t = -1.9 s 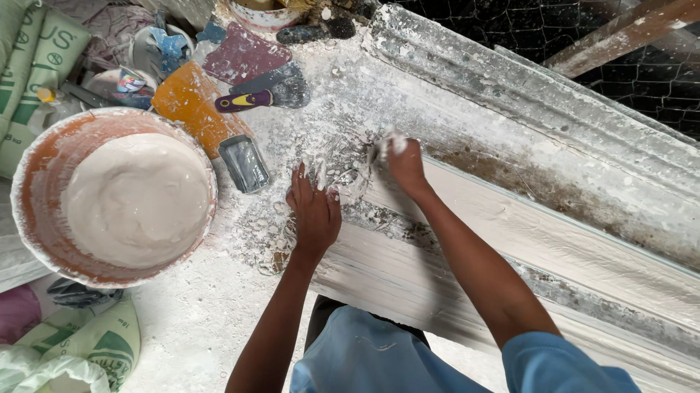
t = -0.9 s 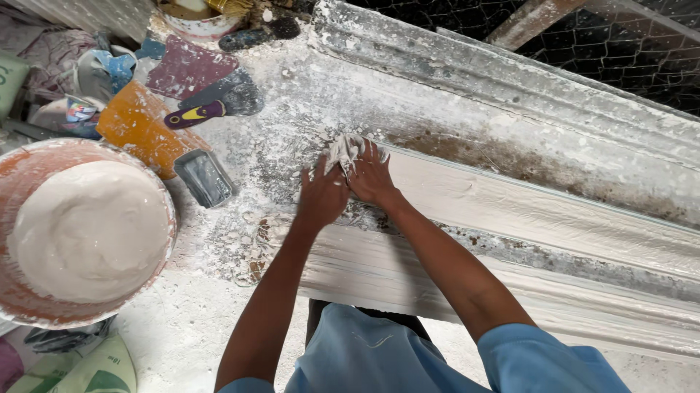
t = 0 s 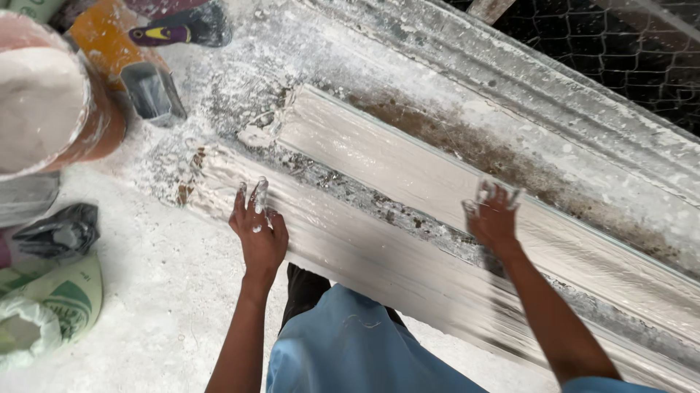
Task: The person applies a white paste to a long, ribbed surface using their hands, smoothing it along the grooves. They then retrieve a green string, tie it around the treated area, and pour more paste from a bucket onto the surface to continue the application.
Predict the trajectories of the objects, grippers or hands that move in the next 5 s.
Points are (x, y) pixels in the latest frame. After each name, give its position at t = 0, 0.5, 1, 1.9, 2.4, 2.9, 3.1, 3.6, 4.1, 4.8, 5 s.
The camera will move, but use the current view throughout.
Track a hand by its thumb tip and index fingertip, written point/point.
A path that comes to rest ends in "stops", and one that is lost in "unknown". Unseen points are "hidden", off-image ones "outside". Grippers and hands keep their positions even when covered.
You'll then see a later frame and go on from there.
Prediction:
orange plastic bucket: (46, 98) (46, 98) (46, 98) (46, 98) (46, 98) (41, 110) (105, 112) (74, 109) (111, 115) (126, 116) (116, 118)
left hand: (271, 211)/(260, 188) (242, 292)/(222, 270) (192, 342)/(163, 328) (183, 250)/(163, 229) (189, 239)/(159, 217) outside outside outside outside outside outside
right hand: (464, 204)/(482, 189) (350, 173)/(346, 150) (281, 69)/(285, 66) (342, 171)/(339, 145) (346, 140)/(351, 124) (132, 116)/(138, 101) (77, 104)/(79, 71) (117, 151)/(99, 150) (144, 158)/(166, 142) (143, 134)/(155, 132) (164, 158)/(170, 154)

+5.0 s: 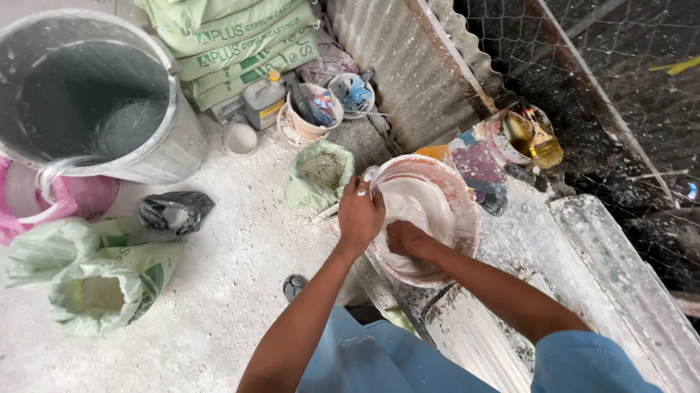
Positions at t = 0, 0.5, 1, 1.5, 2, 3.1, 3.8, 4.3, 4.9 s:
orange plastic bucket: (420, 221) (424, 222) (425, 221) (427, 219) (427, 217) (430, 219) (433, 224) (434, 224) (438, 222)
left hand: (376, 192)/(367, 173) (377, 194)/(367, 177) (379, 191)/(369, 177) (381, 193)/(372, 178) (381, 191)/(373, 179) (384, 192)/(375, 176) (385, 194)/(378, 180) (388, 193)/(384, 178) (392, 191)/(386, 176)
right hand: (394, 243)/(394, 240) (400, 243)/(397, 241) (400, 239)/(404, 237) (399, 253)/(399, 247) (419, 247)/(422, 249) (387, 227)/(389, 229) (406, 242)/(405, 238) (396, 254)/(397, 258) (395, 237)/(396, 239)

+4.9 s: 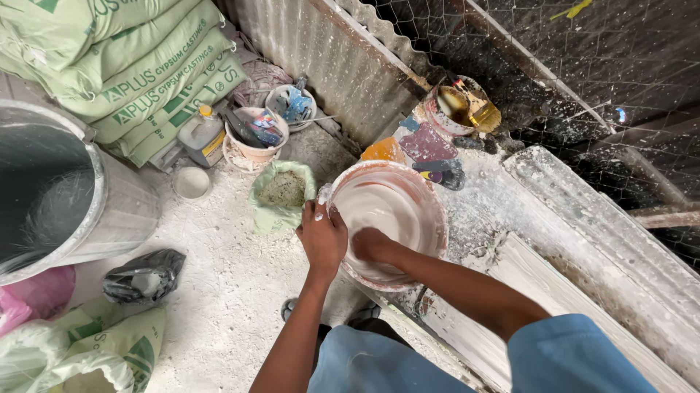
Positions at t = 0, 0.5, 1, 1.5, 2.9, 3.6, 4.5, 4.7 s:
orange plastic bucket: (387, 225) (386, 223) (384, 229) (390, 230) (389, 227) (548, 235) (553, 237) (576, 247)
left hand: (332, 211)/(323, 198) (332, 209)/(321, 195) (334, 212)/(324, 201) (336, 215)/(327, 201) (347, 207)/(331, 214) (539, 219)/(536, 224) (575, 244)/(575, 242) (605, 269)/(612, 269)
right hand: (363, 244)/(365, 245) (373, 239)/(373, 240) (368, 259)/(365, 255) (382, 261)/(385, 263) (441, 235)/(441, 231) (571, 251)/(561, 247) (553, 253)/(547, 258) (566, 261)/(559, 260)

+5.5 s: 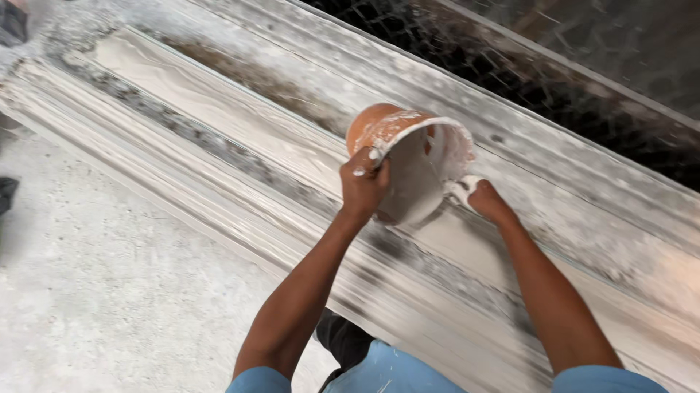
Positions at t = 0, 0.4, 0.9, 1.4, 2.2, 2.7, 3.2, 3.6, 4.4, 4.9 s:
orange plastic bucket: (408, 164) (580, 254) (645, 304) outside (570, 390) (347, 287) (102, 110) outside outside (10, 11)
left hand: (386, 150)/(383, 147) (603, 268)/(603, 269) (688, 321)/(681, 316) outside (508, 377)/(503, 365) (271, 286)/(276, 288) outside outside outside outside
right hand: (452, 185)/(455, 184) (601, 271)/(599, 275) (661, 302)/(659, 298) (693, 312)/(684, 306) (451, 295)/(444, 284) (336, 224)/(327, 215) (157, 94)/(170, 99) (62, 31)/(77, 28) (14, 23)/(40, 23) (160, 76)/(166, 69)

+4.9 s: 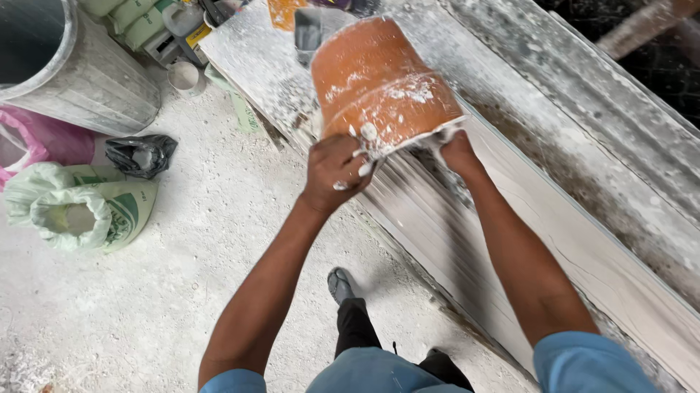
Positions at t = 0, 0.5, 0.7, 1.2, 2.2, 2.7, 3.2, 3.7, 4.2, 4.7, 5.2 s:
orange plastic bucket: (383, 90) (558, 291) outside outside outside outside outside outside outside outside outside
left hand: (374, 155)/(364, 159) outside outside outside outside outside outside outside outside outside outside
right hand: (430, 142)/(433, 133) (564, 276)/(560, 259) (627, 362)/(624, 345) outside outside outside outside outside outside outside outside

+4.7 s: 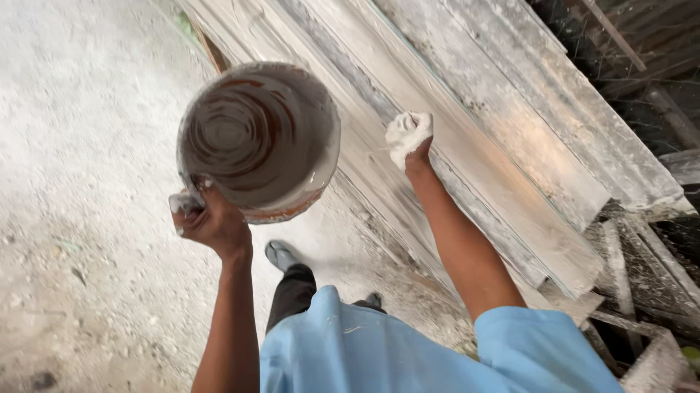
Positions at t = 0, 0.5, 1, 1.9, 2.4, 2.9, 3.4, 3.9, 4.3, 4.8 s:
orange plastic bucket: (259, 142) (193, 53) outside outside outside outside outside outside outside outside
left hand: (202, 179)/(208, 195) (148, 64)/(155, 77) outside outside outside outside outside outside outside outside
right hand: (408, 115)/(409, 132) (309, 88)/(312, 85) (272, 80)/(276, 75) (267, 1)/outside (257, 8)/(263, 4) outside outside outside outside outside/(227, 1)

